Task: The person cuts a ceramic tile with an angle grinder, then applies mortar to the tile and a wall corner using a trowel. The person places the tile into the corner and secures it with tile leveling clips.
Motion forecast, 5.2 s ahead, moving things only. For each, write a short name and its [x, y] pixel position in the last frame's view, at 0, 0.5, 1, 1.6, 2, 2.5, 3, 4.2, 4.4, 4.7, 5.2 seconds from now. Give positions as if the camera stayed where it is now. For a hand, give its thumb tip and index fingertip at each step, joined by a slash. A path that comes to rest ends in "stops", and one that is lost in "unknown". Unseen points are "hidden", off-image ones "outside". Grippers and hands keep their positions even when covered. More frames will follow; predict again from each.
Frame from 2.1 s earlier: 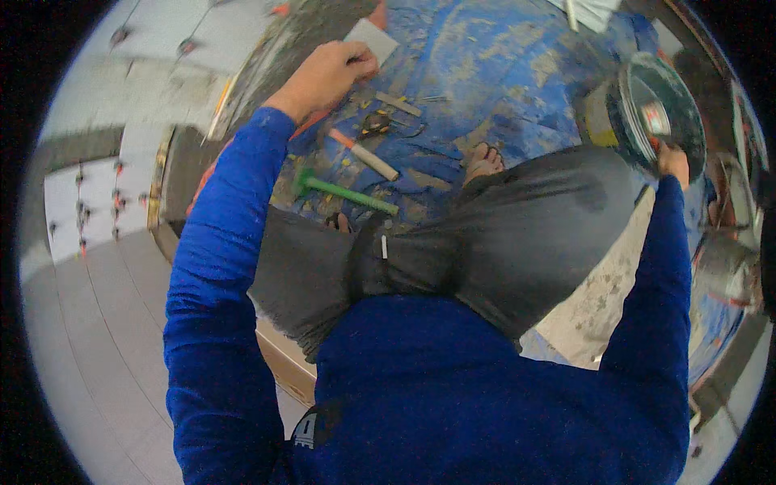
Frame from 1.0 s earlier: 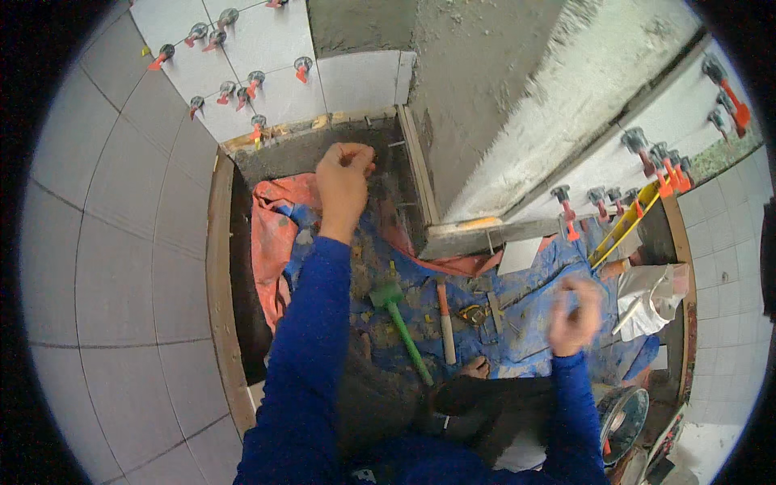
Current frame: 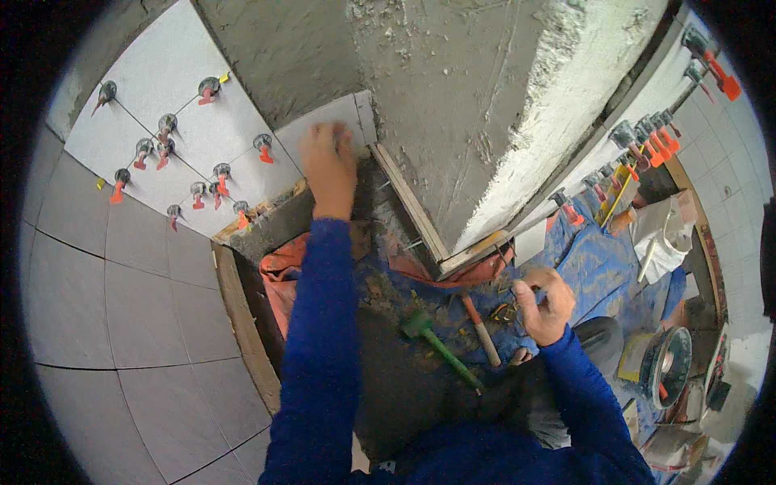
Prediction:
left hand: [348, 136]/[342, 128] [358, 96]/[350, 86] [357, 98]/[350, 85] [358, 98]/[347, 89] [345, 95]/[336, 90] [347, 111]/[341, 83] [352, 123]/[345, 96] [358, 94]/[349, 92] [359, 95]/[352, 92] [367, 108]/[363, 90] [383, 151]/[385, 146]
right hand: [515, 282]/[526, 281] [556, 289]/[558, 291] [550, 280]/[553, 282] [556, 278]/[557, 280] [556, 277]/[558, 280] [560, 278]/[562, 281] [564, 282]/[567, 285] [557, 285]/[559, 287] stops

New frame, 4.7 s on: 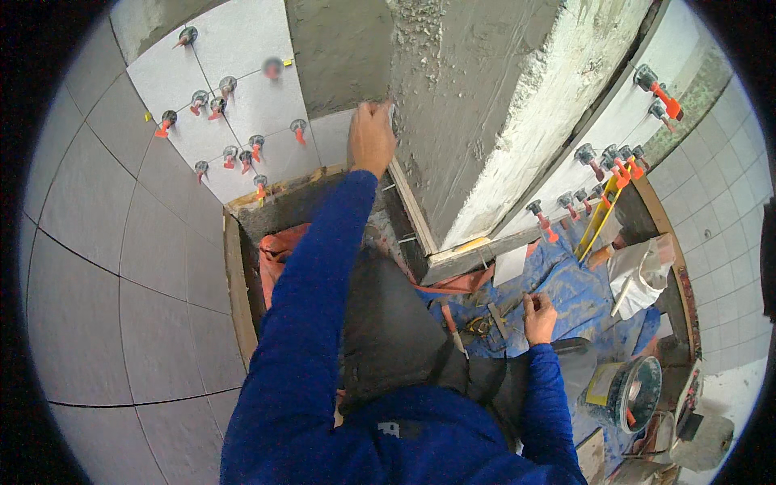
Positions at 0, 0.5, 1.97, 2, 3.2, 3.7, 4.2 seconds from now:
left hand: [388, 119]/[388, 103] [391, 161]/[394, 157] [373, 107]/[366, 102] [373, 107]/[366, 102] [367, 175]/[358, 187] [351, 221]/[344, 225] [354, 231]/[351, 226]
right hand: [527, 297]/[530, 301] [528, 299]/[530, 301] [526, 301]/[529, 304] [526, 302]/[528, 304] [511, 287]/[517, 293] [407, 309]/[408, 311] [397, 304]/[398, 299]

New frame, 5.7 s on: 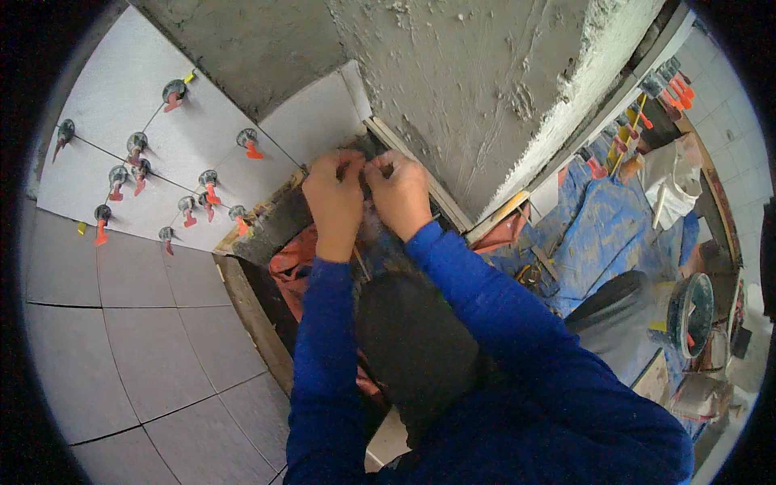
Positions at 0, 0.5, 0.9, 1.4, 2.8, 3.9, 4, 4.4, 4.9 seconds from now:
left hand: [356, 157]/[347, 152] [342, 73]/[335, 64] [346, 70]/[335, 69] [344, 68]/[336, 71] [342, 68]/[337, 65] [326, 84]/[328, 71] [326, 84]/[327, 71] [327, 70]/[319, 67] [327, 71]/[320, 69]
right hand: [372, 168]/[376, 166] [363, 142]/[362, 141] [355, 157]/[355, 145] [348, 151]/[349, 135] [343, 156]/[347, 141] [552, 303]/[545, 294] [553, 301]/[546, 292] [554, 296]/[547, 288] [559, 292]/[552, 284]

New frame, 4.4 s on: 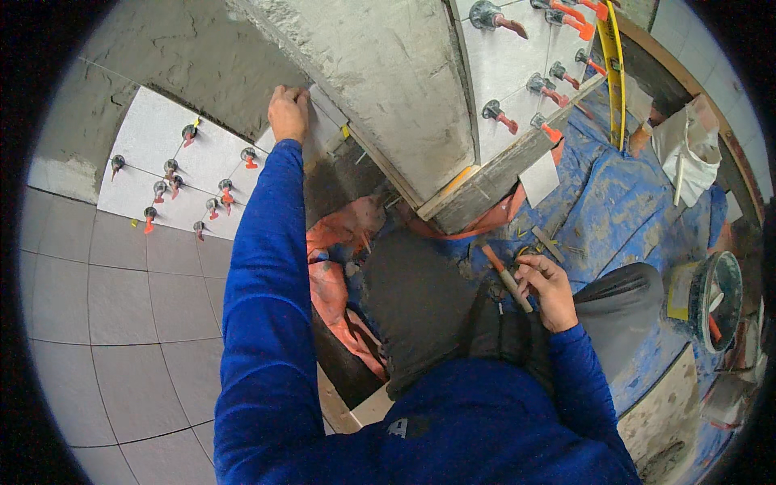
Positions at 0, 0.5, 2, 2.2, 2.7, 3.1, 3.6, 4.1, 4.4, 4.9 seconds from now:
gray and red tile leveling clip: hidden hidden hidden hidden hidden hidden hidden hidden [360, 244] [336, 221]
left hand: [305, 93]/[300, 92] [305, 94]/[300, 93] [403, 320]/[398, 322] [410, 317]/[406, 320] [406, 326]/[399, 326] [406, 326]/[403, 323] [376, 263]/[368, 251] [365, 253]/[356, 249] [335, 251]/[346, 240] [321, 227]/[335, 202]
right hand: [524, 269]/[520, 262] [530, 265]/[525, 258] [536, 251]/[534, 258] [540, 246]/[539, 256] [545, 246]/[541, 253] [559, 255]/[552, 257] [542, 273]/[547, 265] [465, 283]/[464, 268] [368, 253]/[360, 235] [350, 226]/[350, 229]

